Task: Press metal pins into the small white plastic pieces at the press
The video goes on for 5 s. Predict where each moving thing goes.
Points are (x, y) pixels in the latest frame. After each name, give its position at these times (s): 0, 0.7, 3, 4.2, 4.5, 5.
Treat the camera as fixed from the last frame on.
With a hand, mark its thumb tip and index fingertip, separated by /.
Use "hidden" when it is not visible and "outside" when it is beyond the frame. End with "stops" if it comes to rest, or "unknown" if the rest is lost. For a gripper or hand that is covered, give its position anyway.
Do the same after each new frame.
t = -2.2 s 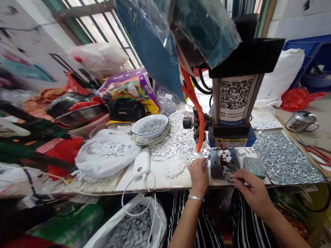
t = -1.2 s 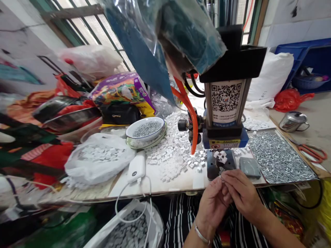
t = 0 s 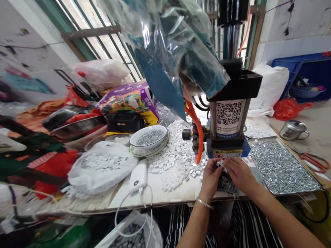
small metal pin: hidden hidden hidden hidden (279, 171) (235, 190)
left hand: (225, 166)/(222, 161) (226, 166)/(223, 163) (219, 162)/(216, 161) (228, 190)/(231, 190) (227, 188)/(229, 189) (235, 193)/(232, 193)
right hand: (226, 165)/(220, 166) (234, 170)/(226, 164) (264, 171)/(261, 169) (273, 170)/(274, 177) (280, 168)/(279, 173) (239, 189)/(236, 194)

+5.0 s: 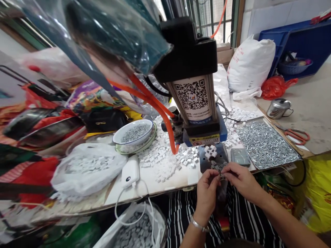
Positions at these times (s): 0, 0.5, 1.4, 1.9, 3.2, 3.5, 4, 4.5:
small white plastic square: hidden hidden (195, 170) (210, 176) (206, 152) (206, 152) hidden hidden
left hand: (221, 176)/(219, 176) (220, 183)/(218, 177) (198, 171)/(197, 169) (213, 179)/(211, 176) (211, 156)/(207, 149) (211, 156)/(207, 149) (212, 153)/(211, 151) (211, 153)/(211, 152)
right hand: (225, 172)/(222, 177) (221, 180)/(220, 185) (219, 177)/(217, 180) (216, 176)/(209, 176) (212, 151)/(209, 152) (212, 153)/(206, 153) (226, 157)/(219, 153) (239, 168)/(235, 163)

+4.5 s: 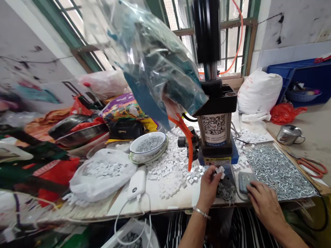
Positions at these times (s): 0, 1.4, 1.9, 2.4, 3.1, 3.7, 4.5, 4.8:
left hand: (221, 172)/(220, 171) outside (178, 202)/(181, 196) (181, 196)/(184, 192) (184, 190)/(184, 187) (210, 181)/(210, 184) (215, 177)/(217, 175) (212, 182)/(213, 181)

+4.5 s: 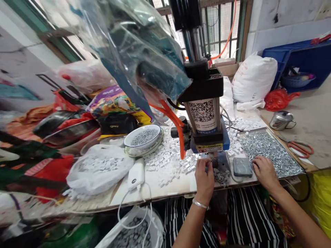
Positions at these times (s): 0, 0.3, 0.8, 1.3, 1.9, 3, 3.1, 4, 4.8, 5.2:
small metal pin: hidden hidden hidden hidden hidden hidden (264, 159) (232, 182) (224, 177) (223, 175)
left hand: (209, 164)/(211, 162) (207, 169)/(208, 168) (206, 171)/(206, 170) (208, 167)/(209, 164) (213, 160)/(215, 158) (220, 183)/(224, 179) (220, 181)/(224, 178) (226, 184)/(229, 186) (220, 179)/(222, 176) (221, 180)/(224, 177)
right hand: (255, 164)/(251, 162) (240, 158)/(236, 158) (229, 153)/(228, 155) (213, 160)/(211, 160) (234, 158)/(229, 155) (265, 159)/(267, 161) (264, 160)/(265, 161) (234, 180)/(235, 182) (226, 176)/(225, 178) (226, 176)/(224, 178)

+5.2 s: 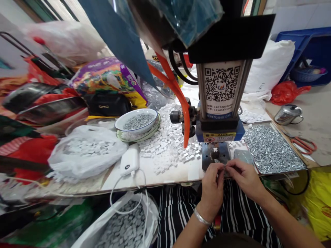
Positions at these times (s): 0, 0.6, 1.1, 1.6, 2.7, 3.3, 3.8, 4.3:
small white plastic square: hidden hidden hidden hidden hidden (217, 167) (222, 171) (227, 175)
left hand: (221, 172)/(226, 169) (221, 170)/(223, 164) (223, 165)/(221, 163) (222, 165)/(226, 165) (198, 152)/(202, 151) (215, 167)/(212, 168) (227, 180)/(226, 172) (225, 174)/(222, 172)

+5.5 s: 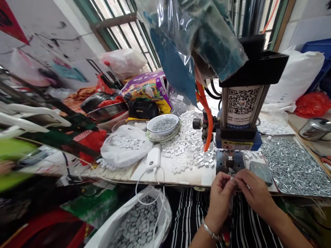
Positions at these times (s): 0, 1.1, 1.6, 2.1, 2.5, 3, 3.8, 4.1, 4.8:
small white plastic square: (232, 178) hidden hidden hidden (222, 173) (230, 154) stops
left hand: (236, 178)/(233, 182) (253, 176)/(247, 185) (242, 210)/(233, 213) (230, 223)/(225, 223) (224, 176)/(223, 173) (232, 158)/(231, 157) stops
right hand: (238, 180)/(235, 183) (251, 187)/(242, 178) (238, 217)/(227, 215) (228, 226)/(219, 225) (241, 178)/(239, 175) (233, 154)/(231, 153) (232, 157)/(225, 155) (233, 158)/(225, 155) (262, 179)/(258, 173)

